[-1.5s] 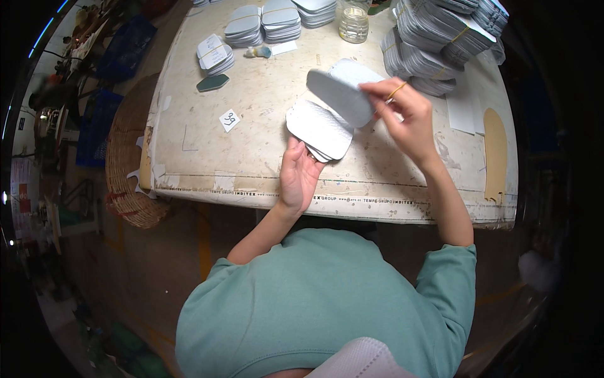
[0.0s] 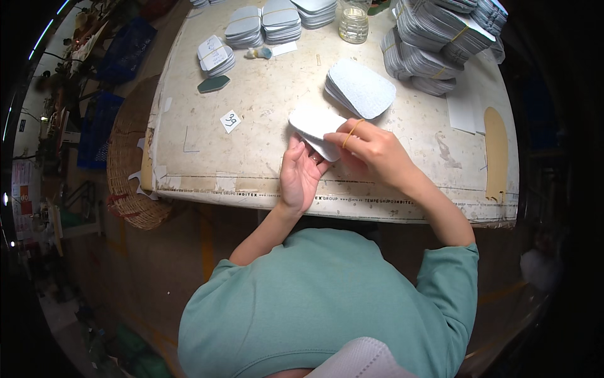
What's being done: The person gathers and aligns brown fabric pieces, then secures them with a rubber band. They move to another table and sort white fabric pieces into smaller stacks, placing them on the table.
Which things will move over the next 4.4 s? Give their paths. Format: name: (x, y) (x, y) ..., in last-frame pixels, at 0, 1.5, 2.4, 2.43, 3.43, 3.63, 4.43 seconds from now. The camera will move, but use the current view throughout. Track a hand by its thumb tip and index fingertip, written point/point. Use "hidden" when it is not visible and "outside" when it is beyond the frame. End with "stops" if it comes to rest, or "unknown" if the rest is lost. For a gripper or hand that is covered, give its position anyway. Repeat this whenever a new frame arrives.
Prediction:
stack of grey-white fabric pieces: (316, 129) (352, 101) (327, 126) (325, 127) (315, 145) (319, 145) (158, 123)
left hand: (297, 141)/(309, 119) (311, 144)/(325, 131) (330, 155)/(307, 116) (328, 156)/(303, 116) (329, 172)/(277, 104) (328, 169)/(281, 102) (156, 123)/(159, 117)
right hand: (344, 149)/(333, 134) (356, 106)/(371, 87) (355, 133)/(346, 81) (356, 128)/(346, 81) (343, 138)/(334, 92) (358, 110)/(341, 91) (359, 126)/(347, 118)

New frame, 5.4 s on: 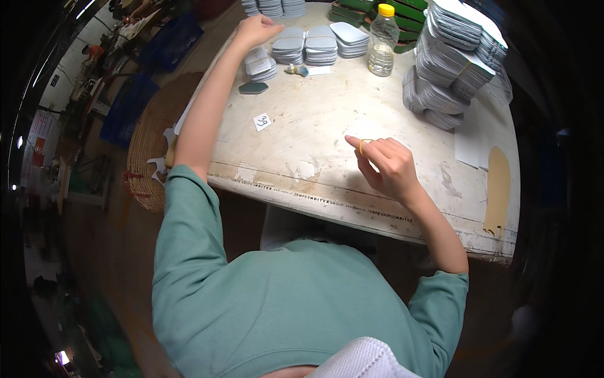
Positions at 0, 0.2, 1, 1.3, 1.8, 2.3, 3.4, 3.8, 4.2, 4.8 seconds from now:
stack of grey-white fabric pieces: (288, 45) (288, 45) (288, 19) (309, 109) (329, 162) (338, 201) (336, 153) stops
yellow rubber band: (289, 37) (290, 33) (294, 16) (314, 107) (340, 156) (387, 124) hidden hidden hidden hidden
left hand: (287, 31)/(268, 27) (301, 43)/(276, 39) (291, 15)/(290, 21) (299, 103)/(330, 95) (332, 164)/(339, 152) (336, 203)/(357, 190) (315, 149)/(337, 140) (327, 158)/(331, 145) (320, 158)/(333, 146) (331, 163)/(330, 147)
right hand: (362, 154)/(350, 141) (365, 148)/(355, 134) (374, 138)/(365, 127) (379, 136)/(372, 123) (370, 157)/(372, 158) (394, 114)/(372, 107) (353, 178)/(351, 151) (399, 126)/(391, 120) (369, 155)/(368, 135) (396, 118)/(393, 113)

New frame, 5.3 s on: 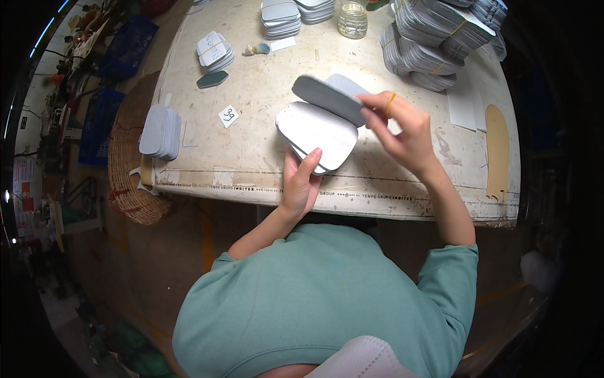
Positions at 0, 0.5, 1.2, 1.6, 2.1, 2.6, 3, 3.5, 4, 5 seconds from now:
left hand: (314, 150)/(307, 128) (301, 144)/(309, 124) (303, 145)/(308, 124) (301, 144)/(313, 124) (297, 145)/(312, 127) (296, 146)/(312, 127) (300, 146)/(311, 124) (291, 145)/(310, 125) stops
right hand: (363, 117)/(357, 101) (342, 151)/(336, 127) (378, 94)/(370, 82) (337, 166)/(327, 145) (366, 115)/(361, 95) (334, 167)/(325, 145) (331, 161)/(325, 133) (329, 168)/(322, 148) (370, 105)/(360, 93) (357, 124)/(350, 106)

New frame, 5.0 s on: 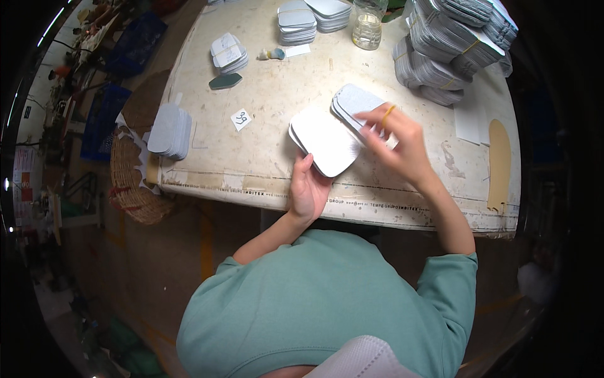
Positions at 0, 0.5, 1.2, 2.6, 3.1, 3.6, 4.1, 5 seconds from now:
right hand: (368, 135)/(362, 117) (337, 177)/(332, 155) (343, 174)/(335, 150) (343, 156)/(337, 149) (344, 166)/(337, 152) (341, 171)/(336, 153) (389, 109)/(386, 97) (384, 117)/(381, 103)

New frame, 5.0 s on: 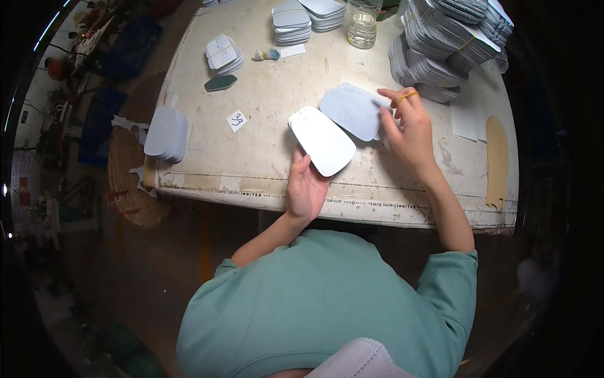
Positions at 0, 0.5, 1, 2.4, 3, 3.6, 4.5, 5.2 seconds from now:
left hand: (301, 152)/(312, 127) (301, 152)/(313, 126) (303, 154)/(312, 127) (302, 154)/(310, 124) (299, 159)/(305, 123) (299, 170)/(306, 125) (297, 171)/(304, 126) (300, 177)/(303, 125)
right hand: (381, 115)/(377, 101) (375, 119)/(365, 109) (324, 175)/(324, 150) (387, 100)/(378, 92) (374, 117)/(370, 105) (335, 165)/(331, 143) (335, 169)/(327, 155) (332, 167)/(326, 149)

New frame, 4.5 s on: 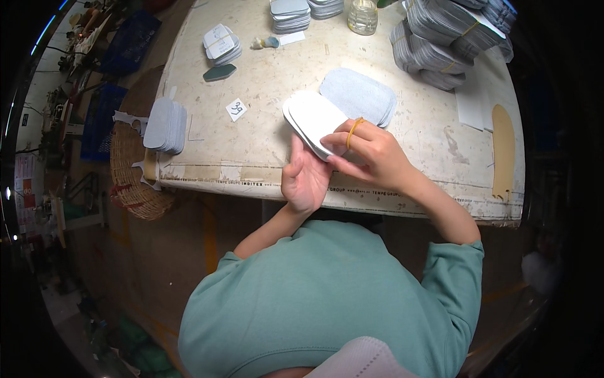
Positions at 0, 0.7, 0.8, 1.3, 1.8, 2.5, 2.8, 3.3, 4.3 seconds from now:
stack of grey-white fabric pieces: (314, 124) (316, 124) (316, 125) (319, 125) (319, 128) (317, 127) (319, 129) (321, 128) (337, 113)
left hand: (298, 159)/(305, 113) (300, 165)/(304, 112) (301, 165)/(304, 112) (302, 167)/(304, 114) (301, 167)/(303, 113) (304, 175)/(304, 116) (308, 182)/(303, 117) (311, 187)/(301, 116) (344, 156)/(309, 108)
right hand: (337, 157)/(329, 142) (334, 154)/(327, 136) (348, 141)/(337, 130) (336, 158)/(332, 130) (390, 98)/(382, 80) (344, 158)/(328, 135) (348, 164)/(329, 138) (344, 162)/(331, 137) (336, 65)/(354, 88)

